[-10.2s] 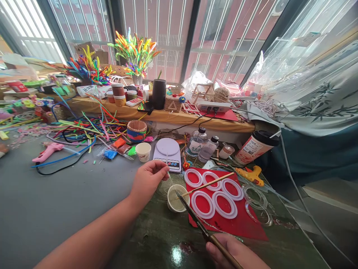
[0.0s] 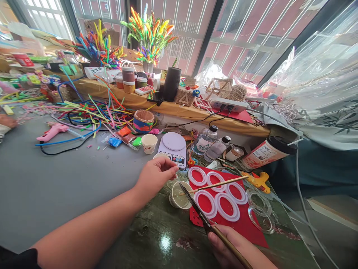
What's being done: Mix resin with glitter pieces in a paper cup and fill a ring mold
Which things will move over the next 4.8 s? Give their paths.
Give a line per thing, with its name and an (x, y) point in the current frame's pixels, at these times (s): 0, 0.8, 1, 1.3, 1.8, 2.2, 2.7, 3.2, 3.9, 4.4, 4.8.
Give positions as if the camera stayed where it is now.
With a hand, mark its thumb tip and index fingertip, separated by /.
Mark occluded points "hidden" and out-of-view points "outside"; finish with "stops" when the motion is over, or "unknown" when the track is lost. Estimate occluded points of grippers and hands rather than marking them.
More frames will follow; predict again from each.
bronze-handled scissors: (208, 226) (209, 225) (209, 225) (209, 225) (210, 227) (211, 227) (211, 226) (213, 227) (213, 227) (217, 232) (222, 233)
right hand: (210, 232)/(213, 247) (208, 230)/(212, 246) (207, 232)/(214, 248) (206, 234)/(215, 249) (205, 235)/(216, 250) (211, 234)/(215, 251) (207, 242)/(212, 251) (203, 240)/(223, 250) (213, 236)/(210, 259) (214, 244)/(218, 264) (209, 252)/(225, 261)

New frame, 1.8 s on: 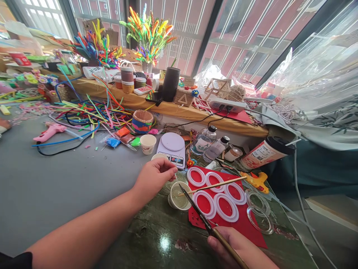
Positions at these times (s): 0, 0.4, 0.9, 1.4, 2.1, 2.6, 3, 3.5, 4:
bronze-handled scissors: (209, 228) (210, 228) (210, 227) (212, 228) (212, 228) (216, 233) (221, 234) (221, 233) (219, 221)
thin iridescent glitter strip: (176, 178) (177, 178) (178, 178) (177, 178) (178, 179) (176, 176) (177, 175) (137, 126) (121, 182)
left hand: (180, 170)/(175, 170) (179, 170)/(175, 170) (181, 170)/(175, 170) (180, 170)/(176, 171) (182, 173)/(177, 172) (180, 170)/(175, 170) (179, 167)/(173, 168) (141, 133)/(136, 134) (121, 151)/(117, 150)
right hand: (204, 237)/(215, 252) (210, 236)/(214, 253) (205, 243)/(211, 252) (202, 241)/(222, 252) (211, 238)/(209, 260) (213, 246)/(217, 266) (208, 254)/(224, 263) (212, 259)/(237, 263) (219, 246)/(230, 236)

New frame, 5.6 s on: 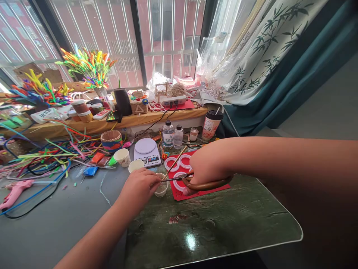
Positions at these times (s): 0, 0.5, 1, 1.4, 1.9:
bronze-handled scissors: (187, 179) (187, 180) (189, 185) (191, 189) (190, 192)
left hand: (158, 182)/(160, 184) (156, 181)/(159, 182) (153, 182)/(158, 181) (155, 182)/(156, 179) (164, 187)/(166, 177)
right hand: (183, 192)/(210, 185) (192, 184)/(210, 186) unknown

